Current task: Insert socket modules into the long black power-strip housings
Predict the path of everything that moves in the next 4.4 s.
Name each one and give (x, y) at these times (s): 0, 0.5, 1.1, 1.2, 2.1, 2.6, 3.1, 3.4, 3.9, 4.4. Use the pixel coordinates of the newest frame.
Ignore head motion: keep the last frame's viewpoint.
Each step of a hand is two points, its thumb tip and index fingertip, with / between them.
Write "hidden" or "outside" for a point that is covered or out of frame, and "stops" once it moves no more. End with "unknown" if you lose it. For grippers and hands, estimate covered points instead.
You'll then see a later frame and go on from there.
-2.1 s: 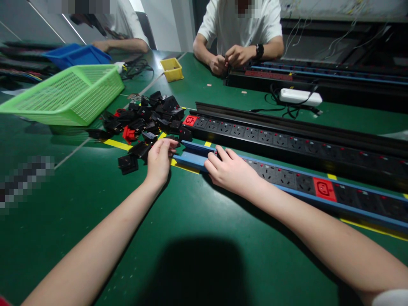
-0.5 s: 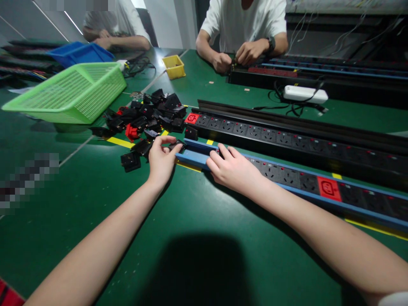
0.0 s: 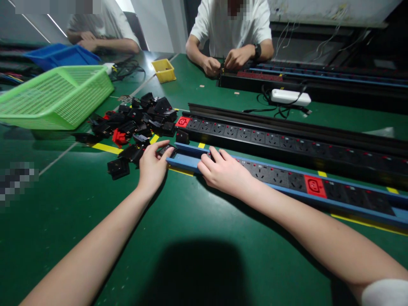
black socket module: (166, 151) (167, 150) (162, 144) (160, 142) (163, 144) (165, 152) (157, 153) (157, 153) (159, 150) (162, 150)
left hand: (172, 149)/(170, 142) (166, 147)/(166, 144) (156, 142)/(155, 138) (154, 142)/(154, 138) (161, 148)/(161, 137) (167, 149)/(167, 144) (44, 150)/(9, 151) (86, 135)/(76, 127) (160, 149)/(160, 139) (167, 151)/(163, 142)

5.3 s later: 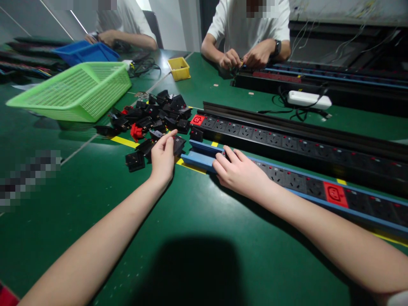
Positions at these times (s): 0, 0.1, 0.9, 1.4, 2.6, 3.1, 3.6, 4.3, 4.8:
black socket module: (178, 145) (178, 146) (183, 146) (185, 148) (189, 148) (195, 149) (192, 150) (208, 156) (211, 158)
left hand: (172, 138)/(176, 131) (174, 137)/(178, 132) (174, 135)/(183, 136) (179, 138)/(186, 135) (186, 143)/(187, 135) (193, 146)/(192, 137) (194, 146)/(186, 147) (202, 152)/(202, 154) (181, 140)/(186, 144)
right hand: (219, 172)/(218, 165) (219, 172)/(218, 165) (219, 171)/(217, 164) (220, 172)/(215, 163) (220, 172)/(217, 147) (220, 171)/(217, 147) (219, 172)/(219, 144) (219, 172)/(207, 144) (218, 173)/(207, 149)

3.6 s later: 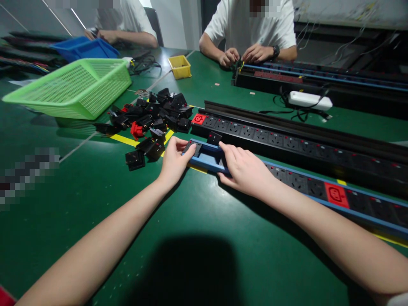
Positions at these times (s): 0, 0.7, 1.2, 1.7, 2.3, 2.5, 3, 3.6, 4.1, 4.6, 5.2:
black socket module: (193, 149) (210, 155) (213, 158) (219, 156) (226, 154) (225, 154) (226, 155) hidden hidden hidden hidden
black socket module: (214, 138) (214, 138) (214, 138) (214, 138) (214, 138) (214, 138) (214, 138) (214, 138) (213, 137) (186, 123) (177, 141)
left hand: (196, 145)/(187, 146) (204, 151)/(204, 154) (182, 139)/(188, 143) (181, 141)/(186, 143) (183, 142)/(188, 143) (183, 141)/(188, 144) (200, 146)/(203, 136) (220, 155)/(222, 143) (223, 150)/(223, 144) (198, 137)/(199, 126) (177, 144)/(179, 134)
right hand: (221, 172)/(220, 144) (221, 171)/(209, 143) (220, 173)/(209, 148) (220, 171)/(203, 155) (221, 169)/(217, 163) stops

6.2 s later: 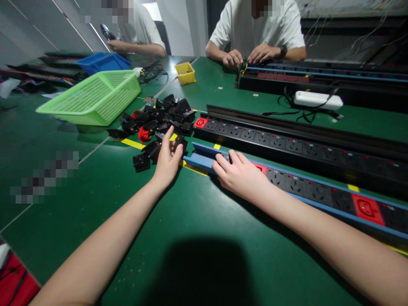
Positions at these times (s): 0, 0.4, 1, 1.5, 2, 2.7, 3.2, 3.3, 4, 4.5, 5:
black socket module: (180, 146) (181, 144) (180, 147) (182, 147) (183, 147) (188, 147) (188, 149) (189, 149) (194, 151) (199, 153) (214, 158)
right hand: (219, 173)/(217, 164) (220, 173)/(217, 165) (220, 173)/(220, 166) (220, 173)/(220, 166) (220, 174)/(221, 168) (219, 174)/(216, 164) (220, 174)/(215, 150) (220, 175)/(218, 147) (220, 175)/(222, 147) stops

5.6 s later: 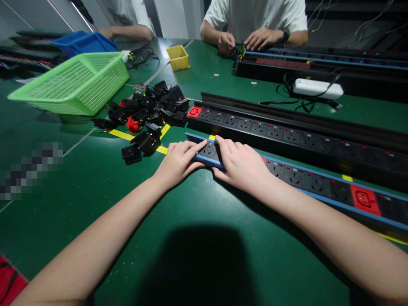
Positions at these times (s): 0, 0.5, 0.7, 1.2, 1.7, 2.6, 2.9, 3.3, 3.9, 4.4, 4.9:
black socket module: (149, 145) (149, 145) (149, 145) (149, 145) (149, 145) (149, 145) (149, 145) (151, 145) (165, 142) (176, 140) (176, 139)
left hand: (203, 165)/(206, 142) (201, 165)/(201, 151) (200, 164)/(201, 155) (188, 151)/(189, 148) (189, 150)/(193, 151) (188, 149)/(186, 142) (187, 150)/(184, 141) (188, 151)/(184, 140) (189, 150)/(189, 143) (171, 137)/(169, 132) (180, 140)/(174, 134)
right hand: (215, 166)/(218, 137) (217, 166)/(214, 137) (218, 166)/(205, 142) (217, 165)/(206, 149) (216, 164)/(216, 160) stops

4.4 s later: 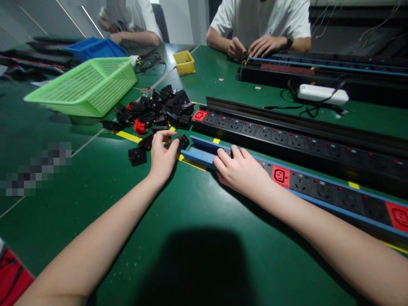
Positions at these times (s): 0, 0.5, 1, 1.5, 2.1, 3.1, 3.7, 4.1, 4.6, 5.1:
black socket module: (180, 143) (180, 142) (179, 142) (183, 143) (185, 142) (182, 140) (183, 142) (184, 142) (186, 143) (190, 145)
left hand: (177, 140)/(174, 135) (184, 143)/(179, 137) (182, 141)/(181, 132) (180, 137)/(183, 132) (182, 142)/(184, 132) (183, 140)/(179, 129) (184, 140)/(180, 133) (184, 139)/(181, 132) (186, 141)/(184, 134) (192, 146)/(190, 137)

